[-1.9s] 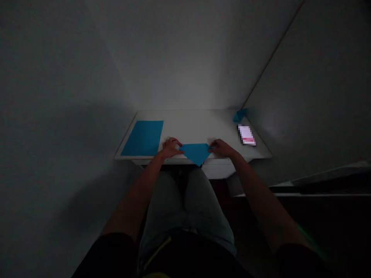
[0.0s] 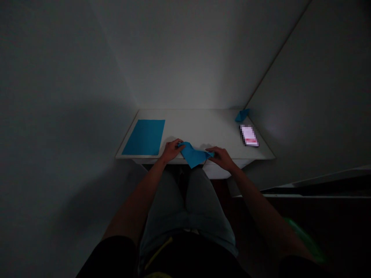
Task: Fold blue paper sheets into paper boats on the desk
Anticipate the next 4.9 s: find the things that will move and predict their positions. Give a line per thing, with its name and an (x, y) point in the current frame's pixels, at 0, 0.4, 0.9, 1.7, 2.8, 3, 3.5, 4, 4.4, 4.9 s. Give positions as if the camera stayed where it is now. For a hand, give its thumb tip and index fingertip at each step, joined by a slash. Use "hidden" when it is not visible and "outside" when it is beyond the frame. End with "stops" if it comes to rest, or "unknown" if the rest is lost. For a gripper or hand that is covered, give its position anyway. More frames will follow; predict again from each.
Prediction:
blue folding paper: (194, 156) (193, 152) (198, 150) (194, 135) (195, 141) (195, 142) (189, 144) (191, 148) (191, 150) (193, 140)
right hand: (208, 158)/(205, 151) (209, 152)/(206, 148) (212, 146)/(209, 142) (207, 142)/(209, 139) (206, 143)/(208, 140) (203, 143)/(206, 142) (196, 148)/(195, 146) (198, 145)/(197, 142) (194, 161)/(192, 147) (198, 144)/(197, 144)

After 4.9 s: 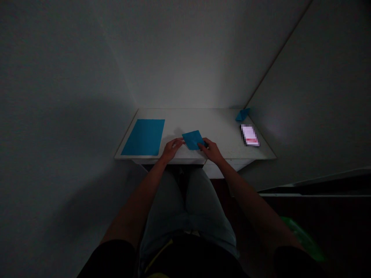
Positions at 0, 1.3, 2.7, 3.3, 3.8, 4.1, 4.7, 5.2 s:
blue folding paper: (193, 140) (194, 146) (203, 137) (198, 140) (198, 143) (198, 141) (197, 136) (195, 138)
left hand: (182, 141)/(184, 142) (186, 148)/(184, 142) (197, 145)/(195, 141) (188, 139)/(191, 140) (192, 140)/(191, 140) (190, 138)/(189, 139) (184, 135)/(181, 136) (182, 134)/(183, 139)
right hand: (198, 145)/(197, 144) (198, 141)/(198, 140) (196, 141)/(198, 134) (202, 140)/(198, 139) (201, 139)/(200, 140) (202, 137)/(203, 139) (206, 136)/(209, 135) (209, 134)/(207, 143)

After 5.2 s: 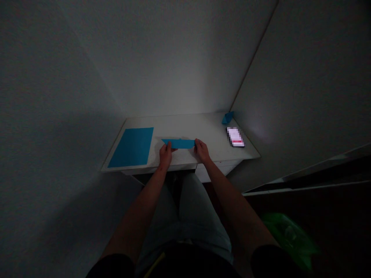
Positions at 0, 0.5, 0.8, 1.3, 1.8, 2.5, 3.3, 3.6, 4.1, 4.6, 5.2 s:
blue folding paper: (181, 144) (182, 147) (186, 145) (219, 114) (217, 117) stops
blue folding paper: (133, 147) (133, 147) (133, 147) (133, 147) (133, 147) (168, 151) (186, 132) (184, 144) (183, 155) (180, 152) (181, 156)
left hand: (170, 141)/(172, 146) (169, 140)/(171, 147) (170, 141)/(173, 144) (174, 143)/(176, 146) (175, 145)/(174, 147) (170, 169)/(178, 165) (167, 135)/(167, 136) (168, 144)/(168, 143) (168, 146)/(168, 145) (168, 148)/(167, 142) (180, 167)/(179, 153)
right hand: (196, 138)/(195, 147) (192, 153)/(193, 149) (199, 152)/(197, 152) (219, 124)/(218, 124) (200, 139)/(201, 130) (184, 164)/(180, 151) (197, 129)/(195, 128) (197, 141)/(196, 142) (198, 143)/(197, 139) (189, 148)/(189, 143) (185, 168)/(183, 155)

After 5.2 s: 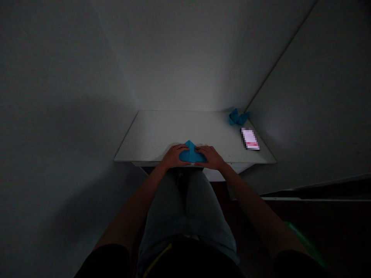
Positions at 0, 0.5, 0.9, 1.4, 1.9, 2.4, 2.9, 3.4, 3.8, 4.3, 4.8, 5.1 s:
blue folding paper: (191, 153) (191, 151) (189, 155) (190, 154) (193, 149) (192, 154) (193, 159) (194, 159) (194, 160) (194, 163) (195, 143) (193, 142)
left hand: (190, 164)/(190, 150) (185, 157)/(187, 153) (184, 150)/(184, 147) (185, 167)/(187, 154) (180, 142)/(179, 143) (181, 152)/(182, 149) (178, 160)/(181, 159) (180, 159)/(178, 149) (180, 158)/(177, 153) (180, 160)/(182, 158) (183, 148)/(181, 145) (185, 149)/(183, 145)
right hand: (195, 165)/(194, 152) (198, 159)/(194, 152) (199, 153)/(195, 148) (197, 161)/(195, 152) (206, 143)/(206, 144) (204, 152)/(200, 147) (209, 161)/(203, 158) (204, 157)/(203, 149) (205, 156)/(202, 147) (208, 162)/(207, 160) (209, 148)/(209, 145) (207, 146)/(206, 144)

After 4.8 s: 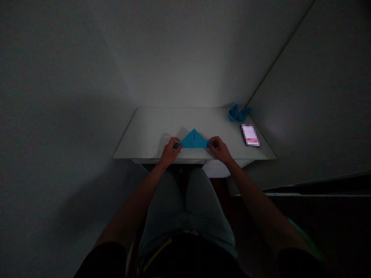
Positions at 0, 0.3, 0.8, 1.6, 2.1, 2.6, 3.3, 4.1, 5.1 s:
blue folding paper: (194, 141) (192, 140) (191, 140) (192, 141) (191, 140) (191, 144) (189, 144) (191, 150) (195, 145)
left hand: (182, 146)/(181, 143) (184, 146)/(182, 143) (183, 143)/(180, 143) (183, 146)/(182, 141) (182, 145)/(181, 140) (180, 143)/(179, 142) (185, 150)/(185, 145) (190, 159)/(191, 149) (190, 146)/(189, 141)
right hand: (208, 145)/(209, 142) (206, 143)/(206, 141) (204, 143)/(206, 143) (203, 145)/(206, 142) (203, 144)/(205, 142) (202, 145)/(204, 142) (195, 148)/(194, 145) (195, 159)/(193, 147) (203, 140)/(204, 137)

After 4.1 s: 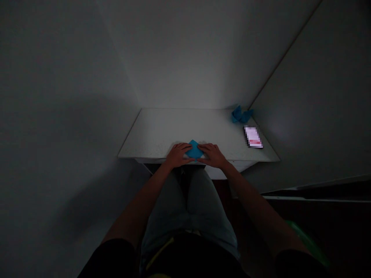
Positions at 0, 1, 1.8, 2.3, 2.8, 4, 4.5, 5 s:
blue folding paper: (194, 150) (198, 145) (198, 138) (194, 141) (194, 144) (195, 142) (193, 144) (193, 147)
left hand: (193, 159)/(194, 149) (194, 146)/(192, 141) (196, 149)/(195, 143) (191, 144)/(190, 137) (193, 144)/(190, 141) (191, 142)/(186, 142) (179, 135)/(181, 145) (181, 137)/(183, 143)
right hand: (198, 159)/(196, 147) (206, 140)/(207, 137) (196, 146)/(197, 139) (199, 144)/(199, 136) (199, 144)/(200, 139) (200, 142)/(204, 143) (204, 145)/(204, 141) (207, 156)/(205, 157)

